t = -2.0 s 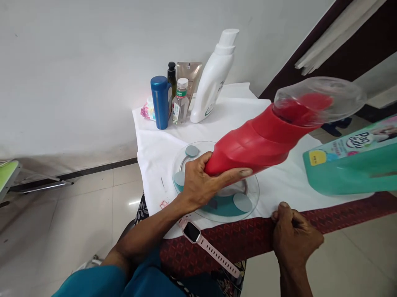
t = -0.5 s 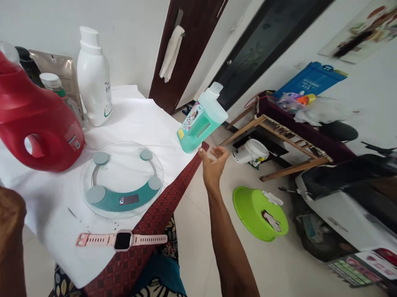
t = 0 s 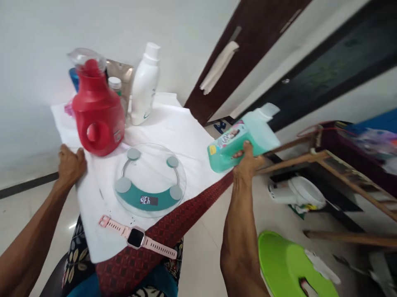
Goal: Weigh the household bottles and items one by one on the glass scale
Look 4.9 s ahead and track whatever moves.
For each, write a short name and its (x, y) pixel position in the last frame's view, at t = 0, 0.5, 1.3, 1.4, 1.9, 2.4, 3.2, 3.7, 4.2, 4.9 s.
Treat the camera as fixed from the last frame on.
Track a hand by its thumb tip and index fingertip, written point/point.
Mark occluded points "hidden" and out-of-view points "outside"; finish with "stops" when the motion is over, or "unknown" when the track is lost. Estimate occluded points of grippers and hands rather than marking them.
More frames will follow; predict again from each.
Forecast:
translucent jug of green detergent: (242, 140) (248, 164) (177, 153) (178, 152) (183, 150) (188, 142) (174, 100) (169, 100) (173, 96) (173, 96)
white detergent jug with green label: (145, 87) (145, 87) (145, 87) (145, 87) (145, 87) (145, 87) (145, 87) (145, 87) (144, 83) (150, 104)
right hand: (243, 139)/(242, 150) (263, 171)/(266, 189) (178, 164)/(185, 180) (176, 169)/(182, 180) (215, 197)/(205, 185) (194, 143)/(201, 166) (177, 87)/(173, 96) (170, 91)/(181, 91) (137, 84)/(141, 96) (159, 91)/(157, 105)

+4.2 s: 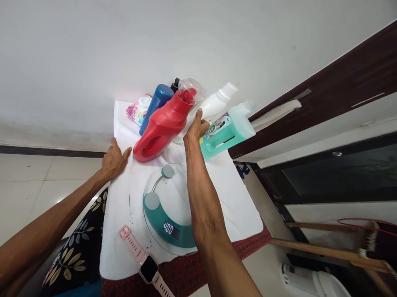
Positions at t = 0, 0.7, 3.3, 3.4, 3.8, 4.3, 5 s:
white detergent jug with green label: (210, 109) (208, 130) (322, 225) (322, 223) (318, 222) stops
left hand: (129, 149)/(116, 143) (129, 149)/(115, 142) (128, 148)/(111, 140) (129, 147)/(110, 140) (135, 143)/(112, 140) (129, 146)/(114, 142) (129, 148)/(116, 143)
right hand: (204, 108)/(201, 120) (224, 123)/(215, 135) (343, 236)/(308, 251) (331, 226)/(307, 239) (320, 222)/(304, 227) unknown

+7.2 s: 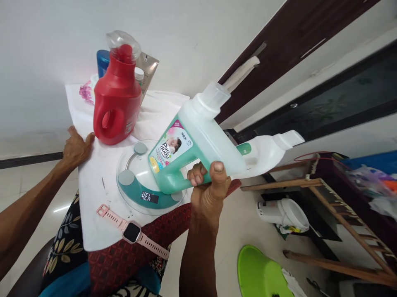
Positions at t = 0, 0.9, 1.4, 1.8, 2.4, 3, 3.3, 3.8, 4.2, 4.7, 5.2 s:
red detergent jug: (117, 97) (117, 97) (117, 97) (119, 100) (129, 108) (181, 130) (186, 152) (185, 152) (185, 152) (185, 152) (187, 140)
translucent jug of green detergent: (192, 144) (233, 136) (239, 133) stops
right hand: (219, 156)/(206, 177) (246, 128)/(235, 140) (229, 130)/(240, 137) (87, 106)/(104, 122) (137, 98)/(128, 125) (197, 133)/(182, 161) (206, 158)/(191, 181) (202, 179)/(190, 181) (207, 191)/(202, 198) (202, 183)/(199, 194) (205, 184)/(202, 194)

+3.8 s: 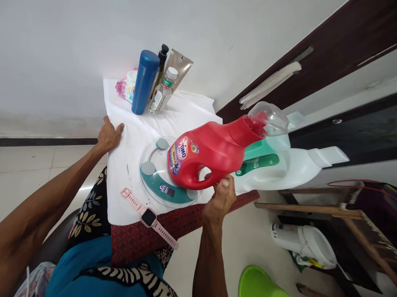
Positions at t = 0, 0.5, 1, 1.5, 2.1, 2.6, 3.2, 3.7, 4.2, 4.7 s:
red detergent jug: (211, 152) (211, 152) (211, 152) (218, 138) (255, 114) (248, 117) stops
small clear bottle with white cap: (163, 92) (163, 92) (163, 92) (163, 92) (163, 92) (163, 92) (167, 91) (175, 92) (201, 150) (217, 162)
left hand: (122, 126)/(109, 121) (107, 114)/(88, 109) (227, 188)/(210, 179) (235, 149)/(201, 161) (261, 104)/(242, 118) (249, 113)/(233, 123) (180, 80)/(183, 49) (194, 76)/(186, 65) (222, 140)/(221, 123) (228, 154)/(217, 127)
right hand: (227, 179)/(211, 180) (225, 194)/(217, 200) (220, 186)/(214, 196) (222, 187)/(217, 196) (227, 188)/(219, 198) (227, 190)/(218, 200) unknown

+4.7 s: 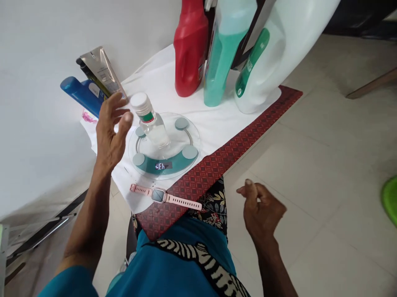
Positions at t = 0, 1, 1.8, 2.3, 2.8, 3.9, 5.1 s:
small clear bottle with white cap: (151, 123) (150, 123) (198, 71) stops
blue shampoo bottle: (84, 96) (84, 96) (84, 96) (84, 96) (91, 106) (149, 123) (147, 118)
left hand: (133, 114)/(128, 97) (162, 128)/(147, 121) (207, 90)/(192, 80) (99, 102)/(58, 92) (95, 103)/(80, 104) (160, 130)/(135, 120) (162, 126)/(143, 121)
right hand: (247, 179)/(237, 193) (217, 145)/(206, 146) (212, 147)/(204, 149) (206, 145)/(202, 153) unknown

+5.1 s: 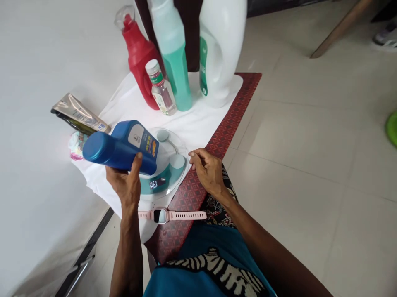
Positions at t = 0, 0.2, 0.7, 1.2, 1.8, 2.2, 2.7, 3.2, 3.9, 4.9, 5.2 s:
blue shampoo bottle: (124, 148) (112, 142) (188, 89) (186, 95) stops
beige squeeze tube: (81, 113) (81, 113) (81, 113) (81, 113) (81, 113) (88, 120) (90, 127) (123, 155) (128, 144) (130, 87) (136, 93)
left hand: (139, 152)/(122, 151) (129, 146)/(114, 146) (202, 92)/(179, 86) (196, 109)/(171, 91) (90, 100)/(58, 93) (96, 107)/(71, 103) (100, 122)/(70, 115) (134, 156)/(120, 133) (107, 170)/(101, 165) (156, 102)/(137, 98) (157, 107)/(140, 103)

